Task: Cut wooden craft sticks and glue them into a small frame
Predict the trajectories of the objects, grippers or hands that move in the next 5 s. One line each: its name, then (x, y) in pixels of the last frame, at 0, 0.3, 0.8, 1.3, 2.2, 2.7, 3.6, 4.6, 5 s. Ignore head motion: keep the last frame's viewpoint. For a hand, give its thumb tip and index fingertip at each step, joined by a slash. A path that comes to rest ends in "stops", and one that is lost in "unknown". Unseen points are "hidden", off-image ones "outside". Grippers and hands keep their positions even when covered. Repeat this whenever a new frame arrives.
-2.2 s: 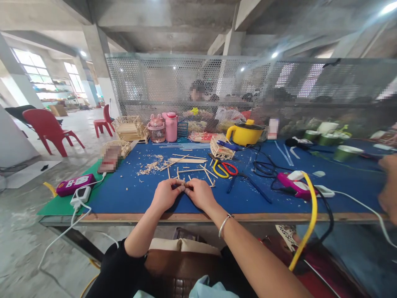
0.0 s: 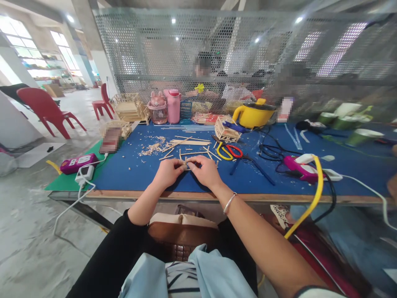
blue-handled cutting pliers: (247, 165) hidden hidden hidden (252, 165) (235, 124) (211, 137) (213, 143) (212, 144)
short wooden stick: (185, 165) (184, 164) (183, 164) (191, 159) (192, 129) (209, 139) (191, 124) (200, 133) (201, 134)
left hand: (186, 167)/(188, 166) (185, 166)/(187, 167) (185, 167)/(187, 167) (193, 163)/(195, 171) (194, 131)/(194, 137) (207, 142)/(213, 147) (192, 126)/(196, 133) (201, 138)/(201, 134) (201, 139)/(196, 129)
right hand: (190, 163)/(186, 162) (190, 163)/(183, 161) (188, 162)/(187, 167) (193, 160)/(194, 164) (264, 167)/(265, 171) (237, 134)/(237, 140) (221, 149)/(210, 136) (221, 152)/(212, 144) (219, 152)/(211, 146)

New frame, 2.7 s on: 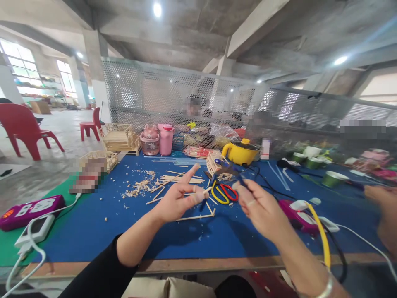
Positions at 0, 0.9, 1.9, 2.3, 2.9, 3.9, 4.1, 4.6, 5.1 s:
blue-handled cutting pliers: (234, 176) (208, 183) (209, 189) (209, 191) (204, 188) (210, 196) (224, 177) (246, 214) (250, 221)
short wooden stick: (207, 190) (186, 168) (195, 177) (196, 178) (190, 182) (192, 187) (193, 186) (183, 180) (179, 203)
left hand: (205, 195)/(211, 199) (188, 172)/(191, 177) (196, 184)/(196, 177) (197, 185)/(190, 170) (191, 186)/(191, 195) (198, 191)/(192, 202) (195, 185)/(195, 191) (183, 182)/(184, 181) (180, 205)/(176, 177)
right hand: (237, 186)/(235, 190) (218, 197)/(205, 178) (217, 199)/(207, 187) (215, 200)/(206, 190) (218, 199)/(207, 184) (223, 211)/(214, 210) (230, 192)/(221, 188) (237, 210)/(248, 195) (182, 206)/(178, 204)

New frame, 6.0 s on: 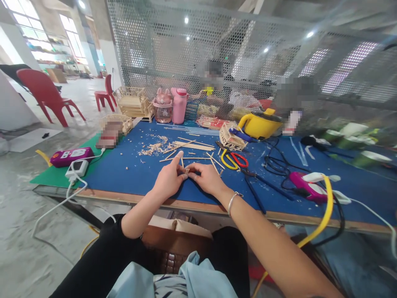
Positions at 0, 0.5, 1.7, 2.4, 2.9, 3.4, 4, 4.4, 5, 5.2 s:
blue-handled cutting pliers: (256, 182) (256, 182) (256, 182) (256, 182) (256, 182) (258, 182) (262, 183) (274, 170) (251, 171) (252, 167)
short wooden stick: (185, 171) (186, 172) (185, 171) (188, 171) (186, 168) (198, 172) (201, 178) hidden hidden hidden
left hand: (185, 175)/(183, 151) (183, 176)/(182, 152) (182, 173)/(185, 157) (186, 172)/(192, 171) (191, 170)/(190, 160) (199, 174)/(200, 172) (202, 181)/(203, 184) (212, 184)/(211, 189) (215, 182)/(212, 192) (218, 191)/(217, 200)
right hand: (189, 174)/(184, 172) (189, 173)/(186, 173) (188, 175)/(185, 175) (189, 175)/(188, 177) (194, 169)/(191, 169) (233, 161)/(231, 161) (253, 192)/(260, 174) (272, 165)/(258, 158) (250, 183)/(229, 161) (250, 197)/(227, 160)

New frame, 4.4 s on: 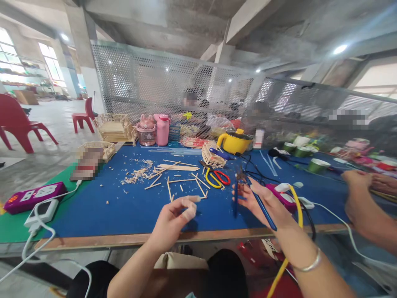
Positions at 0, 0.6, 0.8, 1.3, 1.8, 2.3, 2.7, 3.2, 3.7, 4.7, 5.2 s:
blue-handled cutting pliers: (247, 191) (226, 199) (225, 198) (215, 209) (202, 212) (204, 218) (205, 219) (207, 215) (211, 220) (204, 212) (203, 212)
short wooden stick: hidden hidden hidden (181, 203) (187, 209) (187, 214) (187, 215) (193, 212) (193, 215) (189, 208) (189, 210)
left hand: (197, 211)/(197, 216) (199, 210)/(199, 220) (203, 219)/(204, 229) (186, 204)/(185, 210) (191, 212)/(192, 214) (191, 217)/(194, 222) (191, 219)/(194, 224) (196, 220)/(198, 229) (194, 219)/(191, 237) (193, 210)/(194, 229) (193, 213)/(192, 234)
right hand: (246, 184)/(235, 177) (230, 207)/(210, 186) (230, 224)/(208, 185) (217, 224)/(206, 189) (218, 232)/(199, 196) (222, 234)/(198, 199) (223, 233)/(200, 199) (219, 226)/(202, 205) (222, 232)/(208, 228) (220, 231)/(198, 200) (222, 227)/(201, 203)

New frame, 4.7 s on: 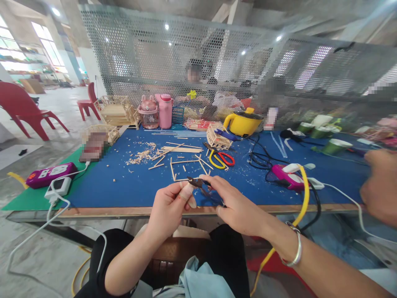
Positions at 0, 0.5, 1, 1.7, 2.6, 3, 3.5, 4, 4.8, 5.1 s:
blue-handled cutting pliers: (205, 188) (204, 188) (203, 188) (208, 185) (260, 180) stops
scissors with red and yellow handles: (218, 157) (218, 157) (218, 157) (218, 157) (216, 156) (215, 155) (233, 161) (225, 192) (226, 198) (227, 200)
short wooden stick: (189, 184) (189, 185) (189, 185) (193, 185) (194, 184) (190, 182) (192, 177) (197, 177) (199, 183) (199, 185)
left hand: (193, 185)/(193, 202) (193, 187)/(192, 206) (194, 188)/(193, 207) (196, 184)/(203, 191) (198, 184)/(201, 189) (194, 182)/(198, 184) (197, 179)/(202, 180) (197, 180)/(199, 195) (197, 189)/(201, 200) (191, 191)/(202, 188)
right hand: (220, 205)/(199, 178) (222, 202)/(202, 181) (224, 203)/(202, 179) (222, 194)/(208, 179) (221, 160)/(219, 153) (212, 152)/(213, 150) (220, 171)/(218, 153) (225, 195)/(208, 171) (222, 201)/(206, 176) (215, 202)/(207, 178)

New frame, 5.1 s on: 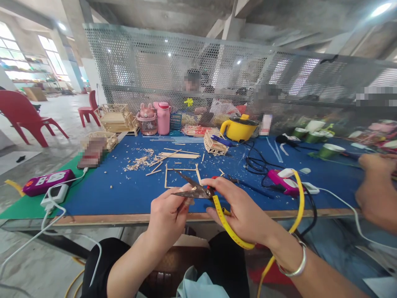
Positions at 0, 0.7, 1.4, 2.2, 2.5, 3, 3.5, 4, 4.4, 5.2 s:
scissors with red and yellow handles: (220, 206) (217, 208) (218, 208) (231, 184) (227, 185) (221, 177) stops
short wooden stick: (193, 191) (190, 194) (191, 194) (188, 194) (155, 183) (167, 187) (163, 183) (163, 183) (164, 184) (167, 182)
left hand: (185, 197)/(197, 194) (187, 199)/(196, 203) (182, 201)/(195, 203) (187, 197)/(192, 193) (158, 186)/(160, 181) (165, 191)/(162, 174) (167, 189)/(164, 173) (160, 190)/(160, 162) (162, 187)/(162, 164) (164, 185)/(170, 179)
right hand: (209, 208)/(201, 183) (204, 209)/(199, 191) (204, 215)/(200, 189) (223, 189)/(227, 178) (229, 189)/(229, 185) (170, 191)/(169, 187) (164, 187)/(165, 185) (166, 184)/(165, 184) (165, 186)/(164, 185) (165, 186)/(168, 189)

